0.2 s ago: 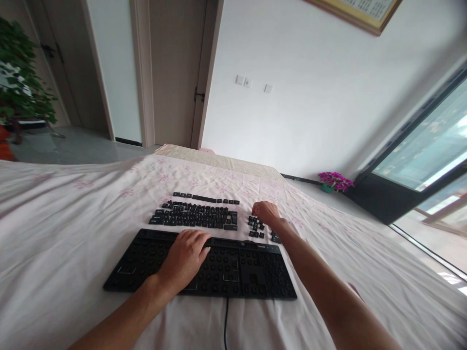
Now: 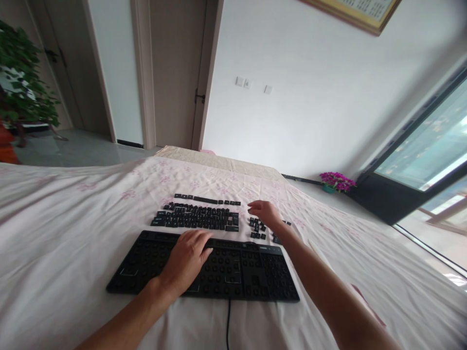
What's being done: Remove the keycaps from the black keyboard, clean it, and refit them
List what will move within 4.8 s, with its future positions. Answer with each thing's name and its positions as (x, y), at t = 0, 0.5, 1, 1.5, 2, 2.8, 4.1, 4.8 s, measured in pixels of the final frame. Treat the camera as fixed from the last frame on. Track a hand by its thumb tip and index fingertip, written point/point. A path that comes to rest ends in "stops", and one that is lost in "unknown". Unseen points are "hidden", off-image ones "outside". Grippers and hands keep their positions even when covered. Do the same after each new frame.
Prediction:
black keycap: (250, 210) (217, 244) (218, 248) (218, 249) (220, 250) (224, 255) (219, 253) (215, 254)
left hand: (209, 247)/(216, 236) (215, 249)/(217, 240) (215, 248)/(216, 245) (216, 250)/(218, 247) (220, 254)/(222, 248) (224, 258)/(230, 252) (221, 259)/(226, 252) (217, 262)/(225, 245)
right hand: (252, 212)/(249, 207) (220, 247)/(219, 243) (222, 250)/(218, 248) (222, 252)/(221, 258) (223, 254)/(219, 258) (225, 257)/(218, 259) (222, 260)/(220, 262) (218, 261)/(214, 262)

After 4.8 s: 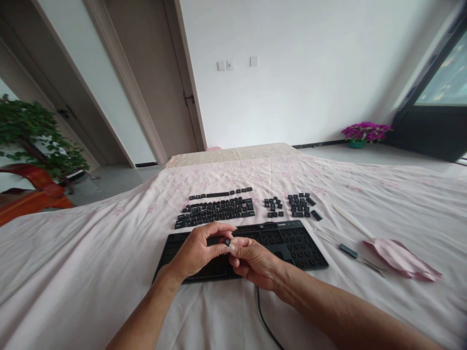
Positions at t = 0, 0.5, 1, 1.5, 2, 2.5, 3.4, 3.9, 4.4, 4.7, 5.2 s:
black keycap: (227, 241) (223, 239) (225, 246) (228, 244) (228, 243) (229, 243) (228, 244) (229, 239) (225, 227) stops
left hand: (230, 248)/(235, 231) (223, 245)/(225, 219) (225, 251)/(227, 220) (229, 248)/(230, 221) (230, 246)/(229, 220) (229, 244)/(231, 223) (229, 247)/(232, 225) (232, 245)/(233, 228) (224, 230)/(223, 222) stops
right hand: (230, 246)/(230, 248) (232, 242)/(234, 235) (230, 248)/(223, 241) (233, 245)/(231, 243) (233, 243)/(228, 240) (232, 244)/(232, 243) (232, 245)/(233, 244) (233, 241)/(234, 237) (235, 240)/(234, 234) (236, 240)/(231, 232) (235, 243)/(228, 234)

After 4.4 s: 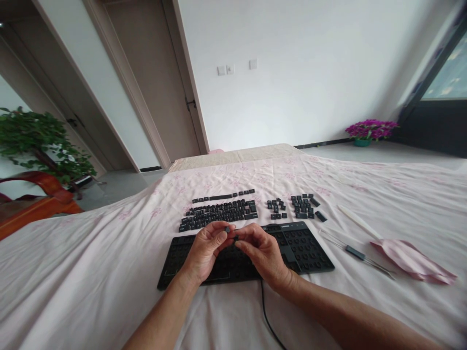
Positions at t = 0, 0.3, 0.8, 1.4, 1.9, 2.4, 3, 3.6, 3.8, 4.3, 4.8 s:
black keycap: (228, 229) (227, 228) (228, 229) (233, 231) (237, 234) (237, 234) (236, 233) (232, 234) (232, 235) (234, 235) (235, 237)
left hand: (227, 233)/(226, 225) (227, 232)/(226, 223) (228, 232)/(227, 226) (237, 238)/(237, 228) (235, 236)/(234, 231) (235, 237)/(233, 235) (234, 236)/(233, 228) (229, 234)/(230, 230) (229, 234)/(230, 230) (231, 235)/(233, 230) (233, 239)/(232, 232)
right hand: (238, 242)/(237, 236) (239, 242)/(234, 234) (238, 245)/(231, 237) (239, 238)/(234, 235) (238, 237)/(237, 230) (239, 237)/(237, 232) (241, 236)/(234, 226) (238, 241)/(233, 233) stops

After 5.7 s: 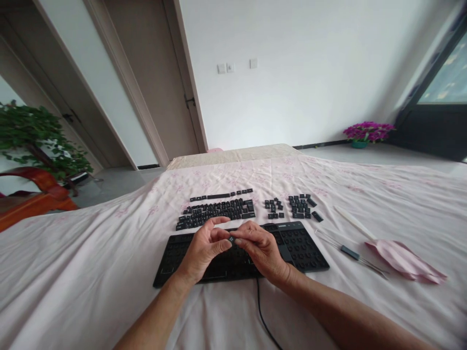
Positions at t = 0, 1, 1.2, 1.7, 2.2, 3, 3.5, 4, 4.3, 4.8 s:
black keycap: (231, 239) (227, 247) (228, 250) (231, 255) (293, 217) (268, 228) (267, 228) (266, 228) hidden hidden
left hand: (232, 243)/(227, 221) (228, 249)/(227, 221) (228, 251)/(228, 223) (232, 255)/(233, 229) (228, 241)/(229, 230) stops
right hand: (237, 241)/(232, 234) (232, 249)/(228, 245) (232, 252)/(226, 245) (233, 257)/(226, 253) (293, 217)/(291, 215) (272, 228)/(268, 227) (271, 227)/(267, 227) (271, 228)/(267, 231) (276, 233)/(271, 236) (278, 237)/(267, 235)

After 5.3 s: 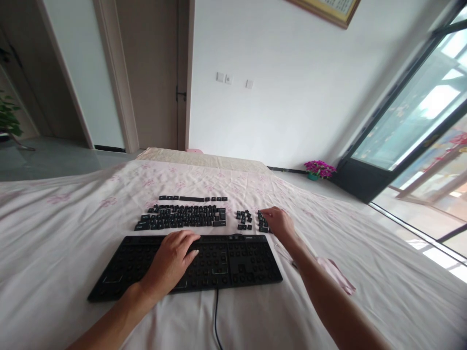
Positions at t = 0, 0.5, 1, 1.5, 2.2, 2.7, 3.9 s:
black keycap: hidden hidden hidden hidden (247, 210) (248, 226) hidden
right hand: (265, 214)/(261, 212) (271, 211)/(266, 209) (259, 210)/(253, 209) (255, 210)/(247, 209) (248, 208)/(247, 208) (249, 226)/(245, 226) (247, 246)/(240, 243)

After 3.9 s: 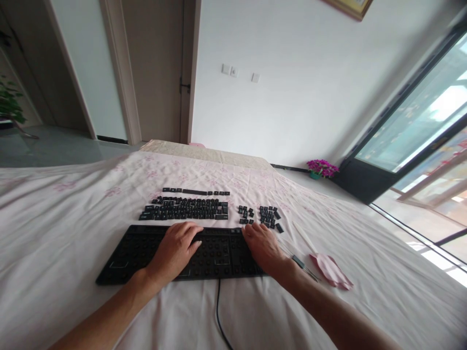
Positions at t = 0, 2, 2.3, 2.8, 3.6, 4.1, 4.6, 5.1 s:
black keycap: hidden (239, 203) (237, 230) (233, 236) hidden hidden hidden hidden
right hand: (249, 239)/(242, 236) (241, 205)/(238, 202) (241, 230)/(237, 228) (235, 239)/(232, 240) (243, 243)/(228, 242) (253, 211)/(249, 209) (249, 206)/(246, 207) (245, 204)/(245, 206)

